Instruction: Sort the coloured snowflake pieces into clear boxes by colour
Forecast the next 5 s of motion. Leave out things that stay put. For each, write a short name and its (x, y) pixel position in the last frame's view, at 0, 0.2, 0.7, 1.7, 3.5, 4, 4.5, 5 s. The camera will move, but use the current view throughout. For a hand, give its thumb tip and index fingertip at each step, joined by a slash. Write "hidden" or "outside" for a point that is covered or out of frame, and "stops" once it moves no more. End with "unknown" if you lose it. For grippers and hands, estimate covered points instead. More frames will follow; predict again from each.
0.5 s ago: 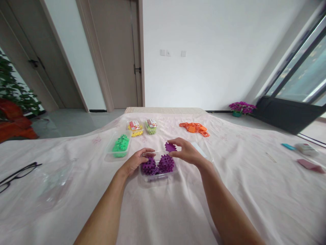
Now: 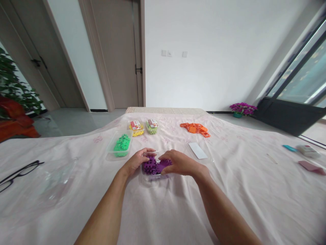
purple snowflake piece: (164, 165) (165, 159) (165, 164) (169, 158) hidden hidden hidden hidden
clear box of purple pieces: (157, 171) (157, 171) (157, 171) (157, 171) (163, 172) (164, 170) (163, 146) (162, 125)
clear lid with red and white label: (199, 151) (199, 151) (199, 151) (194, 149) (162, 160) (162, 160) (162, 139) (162, 120)
left hand: (150, 161)/(155, 151) (150, 160)/(155, 151) (150, 161)/(155, 151) (150, 150)/(150, 150) unknown
right hand: (162, 174)/(157, 160) (164, 166)/(159, 156) (166, 165)/(161, 164) (191, 161)/(193, 150) (168, 147)/(169, 154) (168, 148)/(169, 153) unknown

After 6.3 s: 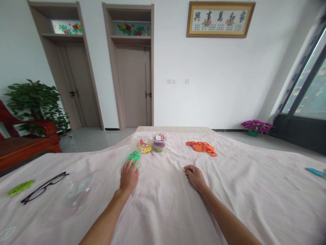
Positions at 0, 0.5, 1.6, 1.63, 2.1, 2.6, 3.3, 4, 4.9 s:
clear plastic box: (79, 192) (79, 192) (119, 186) (123, 187) (143, 173) (137, 184) stops
clear lid with red and white label: (80, 197) (80, 197) hidden hidden (153, 164) (181, 179) (222, 146) (205, 145) (192, 147)
left hand: (137, 168)/(138, 161) (112, 168)/(111, 158) (131, 176)/(138, 169) (135, 175)/(141, 170) (143, 160)/(142, 157) (172, 169)/(171, 164) (177, 190)/(181, 183) (176, 188)/(181, 183) (172, 186)/(175, 173)
right hand: (189, 172)/(184, 169) (189, 172)/(185, 169) (189, 172)/(185, 169) (189, 172)/(185, 169) (188, 167)/(185, 166) (193, 173)/(188, 172) (228, 150)/(226, 147) (211, 147)/(209, 148) (198, 146)/(197, 147)

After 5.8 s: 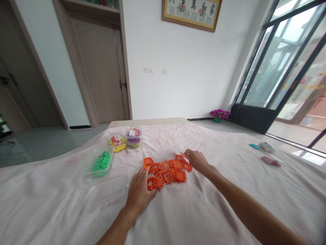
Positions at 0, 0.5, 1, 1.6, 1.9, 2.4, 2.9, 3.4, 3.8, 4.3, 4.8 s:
clear plastic box: (107, 190) (107, 190) (107, 190) (107, 190) (107, 190) (107, 190) (107, 190) (125, 189) stops
clear lid with red and white label: (182, 155) (191, 159) (184, 159) (189, 163) stops
orange open-frame snowflake piece: hidden hidden hidden (142, 188) (142, 188) (142, 188) (142, 188) (142, 188) (148, 172) (124, 175) (113, 190)
left hand: (157, 187)/(149, 167) (158, 185)/(145, 161) (162, 187)/(154, 167) (170, 191)/(176, 182) (137, 211)/(145, 201) (121, 207)/(131, 199) (85, 180)/(87, 175) (114, 179)/(117, 172) (114, 175)/(119, 169) (119, 172)/(122, 168) (113, 172)/(117, 168)
right hand: (188, 155)/(185, 155) (199, 164)/(196, 162) (193, 164)/(191, 161) (200, 166)/(202, 163) (200, 166)/(200, 162) (200, 166)/(200, 162) (204, 167)/(203, 163) (165, 178)/(162, 167) (149, 176)/(147, 166) (125, 185)/(124, 166) (151, 177)/(144, 167)

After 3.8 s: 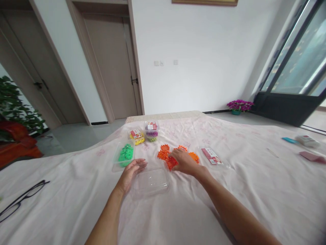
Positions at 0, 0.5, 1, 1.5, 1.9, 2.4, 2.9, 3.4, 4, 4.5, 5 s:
clear plastic box: (151, 180) (149, 179) (150, 178) (150, 178) (150, 178) (151, 176) (151, 175) (153, 176) (155, 175) (153, 170) (153, 170)
orange open-frame snowflake piece: (172, 164) (151, 166) (143, 178) (143, 178) (143, 178) (143, 178) (143, 178) (143, 178) hidden hidden hidden
solid orange snowflake piece: hidden hidden (171, 163) (170, 152) (156, 168) stops
orange lattice snowflake piece: hidden hidden hidden hidden hidden hidden (180, 157) (161, 159) (144, 173) stops
left hand: (141, 165)/(144, 161) (144, 163)/(146, 159) (139, 163)/(142, 159) (139, 164)/(142, 161) (140, 164)/(143, 161) (140, 164)/(142, 161) (141, 162)/(144, 158) (146, 190)/(147, 157) (151, 187)/(150, 153) (146, 182)/(147, 155) (146, 182)/(148, 157)
right hand: (172, 168)/(169, 158) (153, 175)/(150, 158) (174, 169)/(167, 160) (169, 161)/(166, 148) (162, 168)/(159, 158) (183, 164)/(178, 153) (184, 162)/(181, 155) (162, 167)/(157, 152) (153, 170)/(148, 162) (185, 159)/(180, 147) (187, 158)/(181, 153)

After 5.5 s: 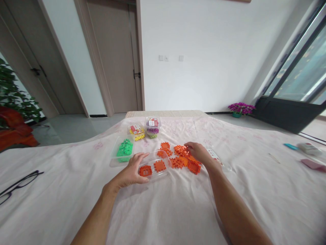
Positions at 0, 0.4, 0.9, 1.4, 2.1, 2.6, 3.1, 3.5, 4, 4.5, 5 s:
orange lattice snowflake piece: (184, 151) (177, 148) (159, 166) (159, 166) (159, 166) hidden hidden hidden hidden hidden hidden
orange open-frame snowflake piece: hidden hidden hidden hidden (178, 149) (157, 159) (156, 167) stops
solid orange snowflake piece: hidden hidden hidden hidden hidden hidden hidden (174, 161) (171, 152) (156, 164) (145, 171)
left hand: (145, 180)/(149, 155) (146, 180)/(149, 154) (146, 180)/(150, 154) (146, 180)/(150, 155) (146, 181)/(149, 155) (146, 181)/(149, 155) (146, 181)/(149, 155) (146, 180)/(149, 155) (145, 178)/(148, 152) (154, 183)/(153, 151) (153, 182)/(152, 151)
right hand: (190, 149)/(184, 147) (179, 146)/(176, 141) (160, 160)/(157, 160) (172, 153)/(170, 146) (182, 153)/(182, 147) (160, 165)/(157, 153) (174, 155)/(170, 151) (174, 169)/(172, 162) (173, 156)/(173, 149) (160, 170)/(155, 158) (170, 155)/(167, 152)

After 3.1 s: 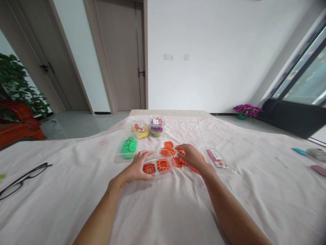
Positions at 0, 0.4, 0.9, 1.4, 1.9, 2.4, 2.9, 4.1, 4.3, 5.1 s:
solid orange snowflake piece: hidden (179, 160) (176, 151) (163, 162) (152, 168) stops
orange lattice snowflake piece: hidden hidden hidden hidden hidden (182, 161) (171, 154) (166, 164) stops
light orange round snowflake piece: hidden hidden hidden hidden hidden hidden hidden (187, 161) (186, 162) (162, 163)
left hand: (150, 178)/(153, 153) (150, 178)/(153, 153) (149, 175)/(152, 150) (158, 181)/(157, 149) (157, 179)/(156, 149) (152, 176)/(152, 149) (153, 176)/(153, 149) (152, 175)/(153, 150) (152, 175)/(152, 150) (158, 178)/(155, 148)
right hand: (178, 154)/(174, 150) (178, 168)/(176, 161) (177, 156)/(177, 148) (164, 169)/(159, 156) (174, 154)/(171, 151) (186, 166)/(183, 162) (171, 160)/(167, 149) (192, 166)/(186, 157) (191, 166)/(185, 158) (166, 168)/(158, 158)

